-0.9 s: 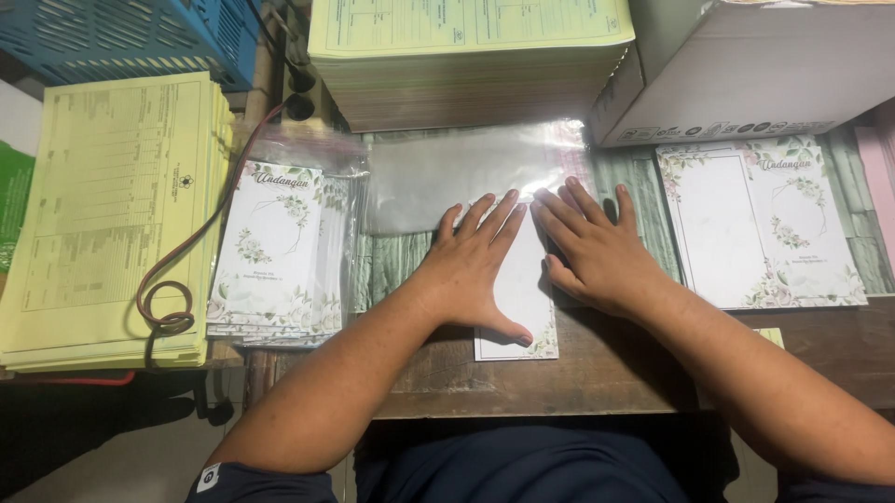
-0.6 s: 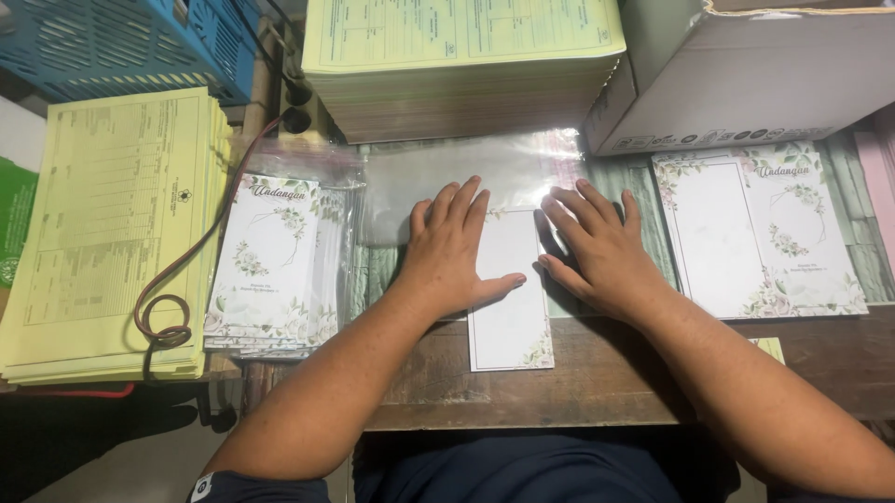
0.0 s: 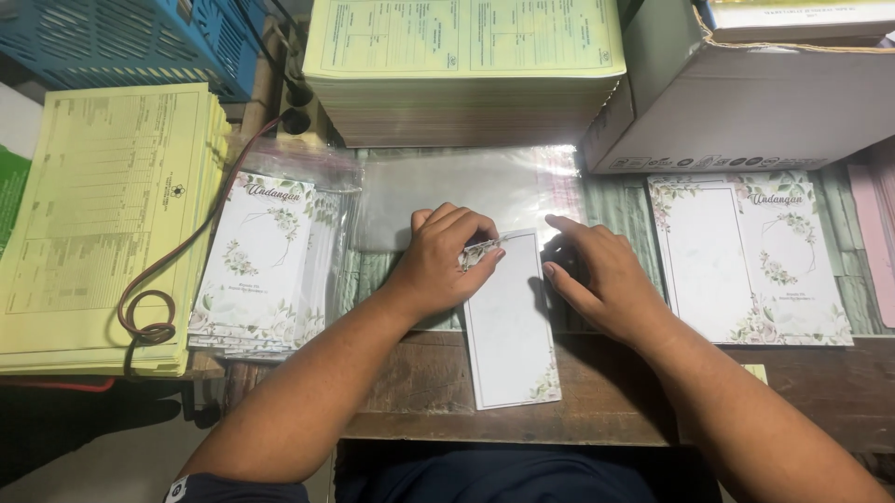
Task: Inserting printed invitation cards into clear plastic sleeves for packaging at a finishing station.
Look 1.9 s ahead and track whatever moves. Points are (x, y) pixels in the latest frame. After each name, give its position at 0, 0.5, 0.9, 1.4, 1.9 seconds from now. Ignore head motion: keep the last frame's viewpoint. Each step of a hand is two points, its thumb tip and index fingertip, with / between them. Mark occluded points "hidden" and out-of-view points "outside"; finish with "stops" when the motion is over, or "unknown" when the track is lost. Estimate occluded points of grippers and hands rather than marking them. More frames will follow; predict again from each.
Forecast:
folded white floral invitation card: (509, 321) (528, 343) (545, 362) (549, 355) (554, 306)
clear plastic sleeve: (468, 196) (468, 196) (470, 199) (479, 204) (514, 199)
left hand: (500, 256)/(493, 241) (469, 214)/(478, 218) (487, 256)/(490, 233) (487, 219)/(493, 215) (454, 197)/(468, 201)
right hand: (544, 271)/(546, 221) (545, 321)/(553, 322) (548, 328)/(550, 338) (561, 322)/(556, 329) (573, 277)/(573, 289)

